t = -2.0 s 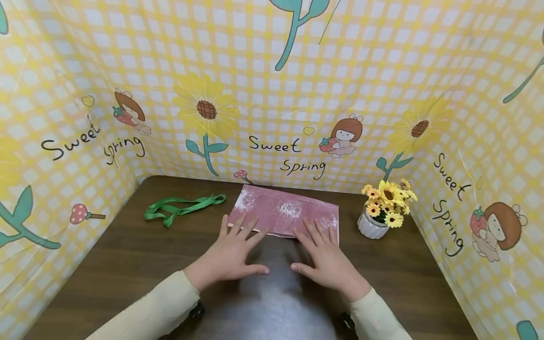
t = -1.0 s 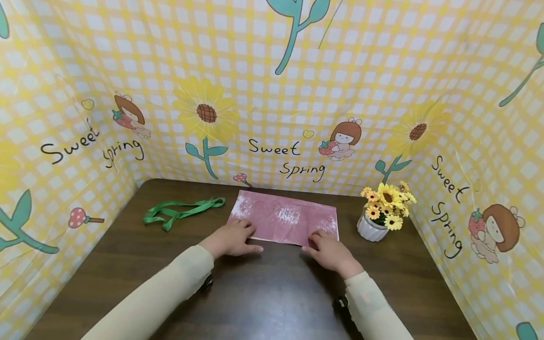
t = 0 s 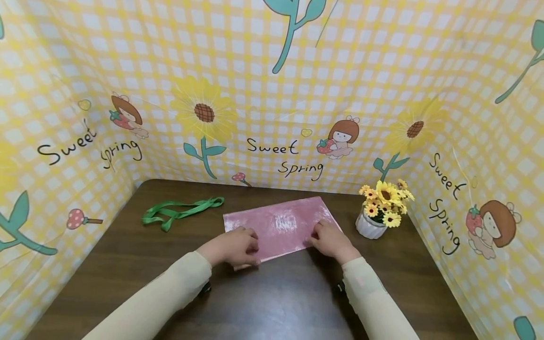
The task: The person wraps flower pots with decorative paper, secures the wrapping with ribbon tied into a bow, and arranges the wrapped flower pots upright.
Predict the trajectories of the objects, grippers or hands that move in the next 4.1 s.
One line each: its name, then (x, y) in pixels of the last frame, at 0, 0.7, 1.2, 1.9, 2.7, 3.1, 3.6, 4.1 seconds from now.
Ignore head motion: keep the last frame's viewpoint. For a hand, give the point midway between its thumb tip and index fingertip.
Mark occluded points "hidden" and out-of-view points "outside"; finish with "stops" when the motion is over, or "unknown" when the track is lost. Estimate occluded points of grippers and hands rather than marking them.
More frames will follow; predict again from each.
pink wrapping paper: (282, 230) (288, 246) (301, 248) (310, 246) (313, 241) stops
left hand: (250, 256) (272, 287) (287, 296) (303, 294) (310, 286) stops
right hand: (301, 238) (301, 236) (302, 233) (305, 222) (308, 220) (309, 218) (327, 231) (331, 242)

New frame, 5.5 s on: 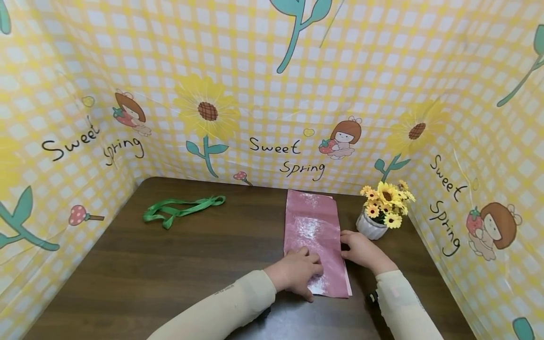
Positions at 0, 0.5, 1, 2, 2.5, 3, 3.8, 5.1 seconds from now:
pink wrapping paper: (314, 240) (314, 240) (315, 240) (314, 243) (315, 242) (314, 243) (309, 241) (284, 237)
left hand: (307, 286) (307, 287) (311, 283) (330, 233) (335, 231) (321, 228) (274, 216) (221, 228)

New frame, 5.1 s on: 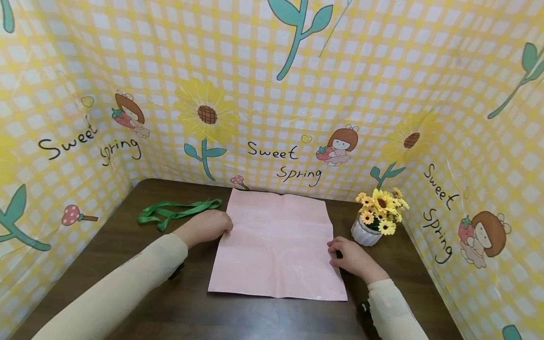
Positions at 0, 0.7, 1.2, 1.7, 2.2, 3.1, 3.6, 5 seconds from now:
left hand: (217, 231) (227, 238) (227, 238) (226, 236) stops
right hand: (319, 256) (316, 260) (313, 250) (312, 245) (308, 245) (308, 244) (327, 244) (359, 219)

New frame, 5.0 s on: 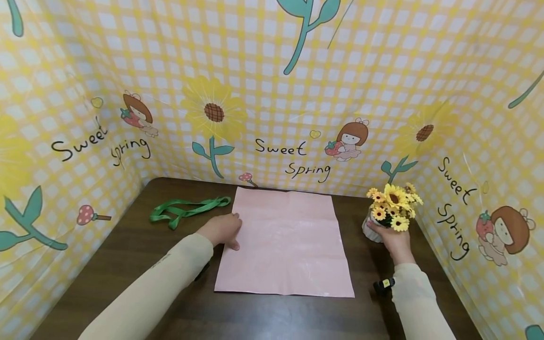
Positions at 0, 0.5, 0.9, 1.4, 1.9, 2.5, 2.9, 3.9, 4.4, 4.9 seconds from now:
white pot of yellow flowers: (388, 212) (388, 211) (379, 204) (345, 201) (314, 204) (293, 203) (291, 203) (291, 206) (292, 206) (298, 205)
right hand: (370, 215) (372, 211) (363, 204) (328, 206) (300, 209) (278, 208) (276, 208) (276, 212) (278, 209) (283, 207)

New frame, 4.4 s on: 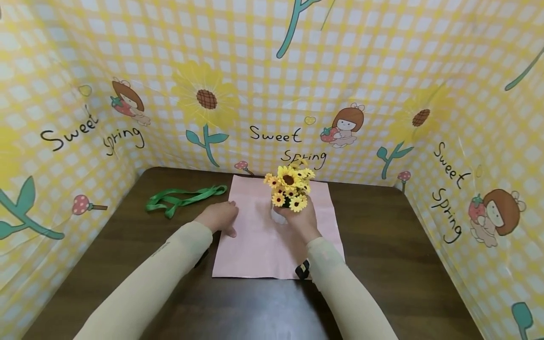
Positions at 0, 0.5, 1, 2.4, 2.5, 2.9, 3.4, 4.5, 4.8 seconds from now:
white pot of yellow flowers: (287, 195) (294, 193) (297, 195) (311, 198) (310, 198) (315, 200) (320, 202) (325, 207) (326, 207)
left hand: (227, 225) (227, 224) (229, 222) (282, 207) (282, 206) (282, 205) (288, 207) (295, 205) (294, 206)
right hand: (274, 198) (279, 195) (282, 196) (296, 200) (296, 197) (295, 219) (287, 200) (295, 208) (295, 208)

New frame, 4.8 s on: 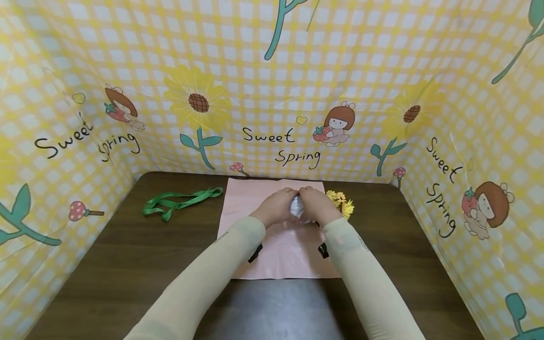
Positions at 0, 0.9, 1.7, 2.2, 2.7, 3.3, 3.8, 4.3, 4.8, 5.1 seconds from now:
pink wrapping paper: (276, 226) (276, 226) (276, 226) (276, 226) (275, 226) (274, 228) (271, 232) (268, 230) (262, 231) (263, 230)
white pot of yellow flowers: (320, 206) (321, 206) (320, 207) (320, 207) (319, 207) (317, 207) (313, 207) (310, 207) (305, 210) (301, 211)
left hand: (289, 205) (283, 205) (223, 219) (216, 215) (215, 220) (215, 221) (213, 222) (213, 214) (215, 208) (225, 200)
right hand: (290, 207) (291, 208) (291, 206) (291, 208) (291, 208) (292, 209) (288, 209) (284, 209) (280, 210) (274, 213)

